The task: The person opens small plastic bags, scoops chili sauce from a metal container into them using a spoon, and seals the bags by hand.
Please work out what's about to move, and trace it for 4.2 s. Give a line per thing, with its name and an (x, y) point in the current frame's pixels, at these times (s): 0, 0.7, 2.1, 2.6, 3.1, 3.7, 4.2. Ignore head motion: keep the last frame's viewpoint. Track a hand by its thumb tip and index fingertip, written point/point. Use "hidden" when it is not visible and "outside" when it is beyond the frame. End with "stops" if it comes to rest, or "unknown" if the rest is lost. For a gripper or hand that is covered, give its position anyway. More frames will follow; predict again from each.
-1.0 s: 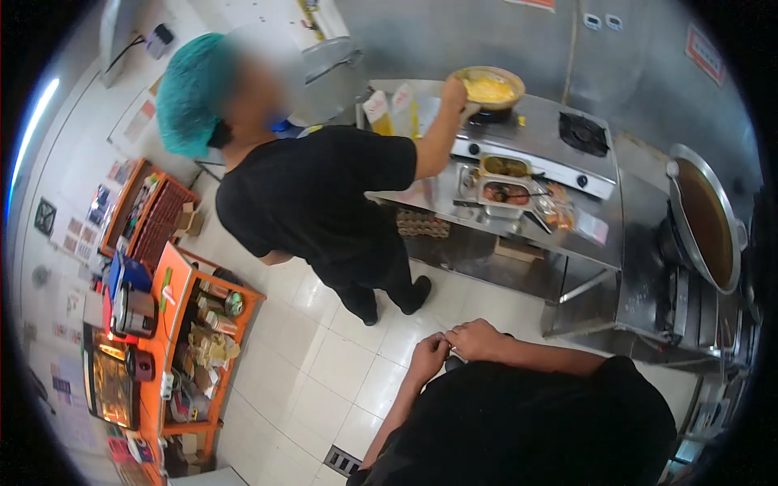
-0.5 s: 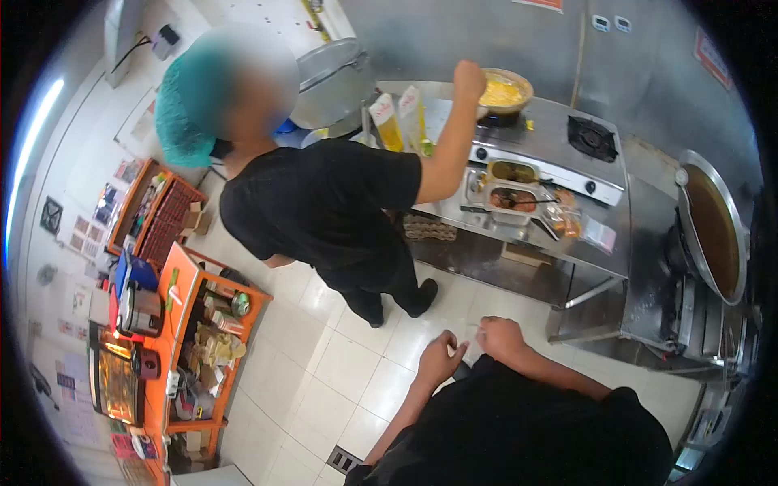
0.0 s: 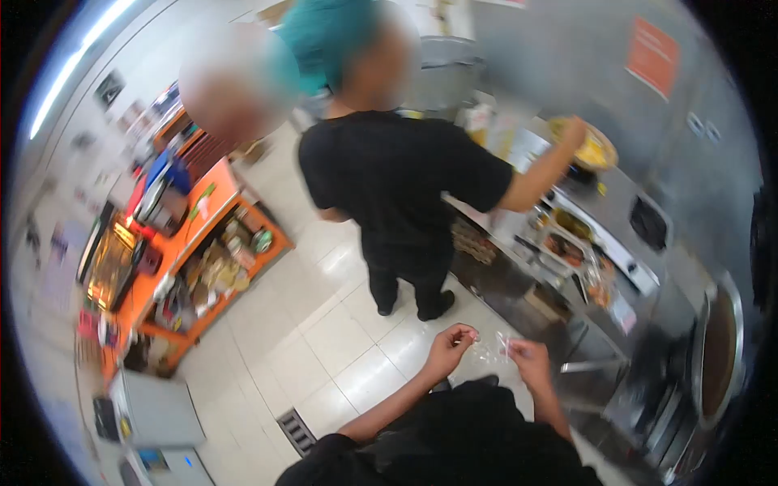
small clear plastic bag: (491, 347) hidden hidden hidden hidden (587, 314) (595, 265)
left hand: (475, 333)/(474, 332) (200, 471)/(130, 382) (218, 471)/(138, 410) (239, 480)/(145, 425) (557, 371)/(585, 322) (548, 320)/(541, 310) (543, 273)/(535, 267)
right hand: (508, 349)/(507, 343) (424, 346)/(432, 311) (286, 376)/(271, 300) (304, 398)/(302, 287) (508, 359)/(513, 347) (581, 304)/(584, 303) (590, 262)/(591, 265)

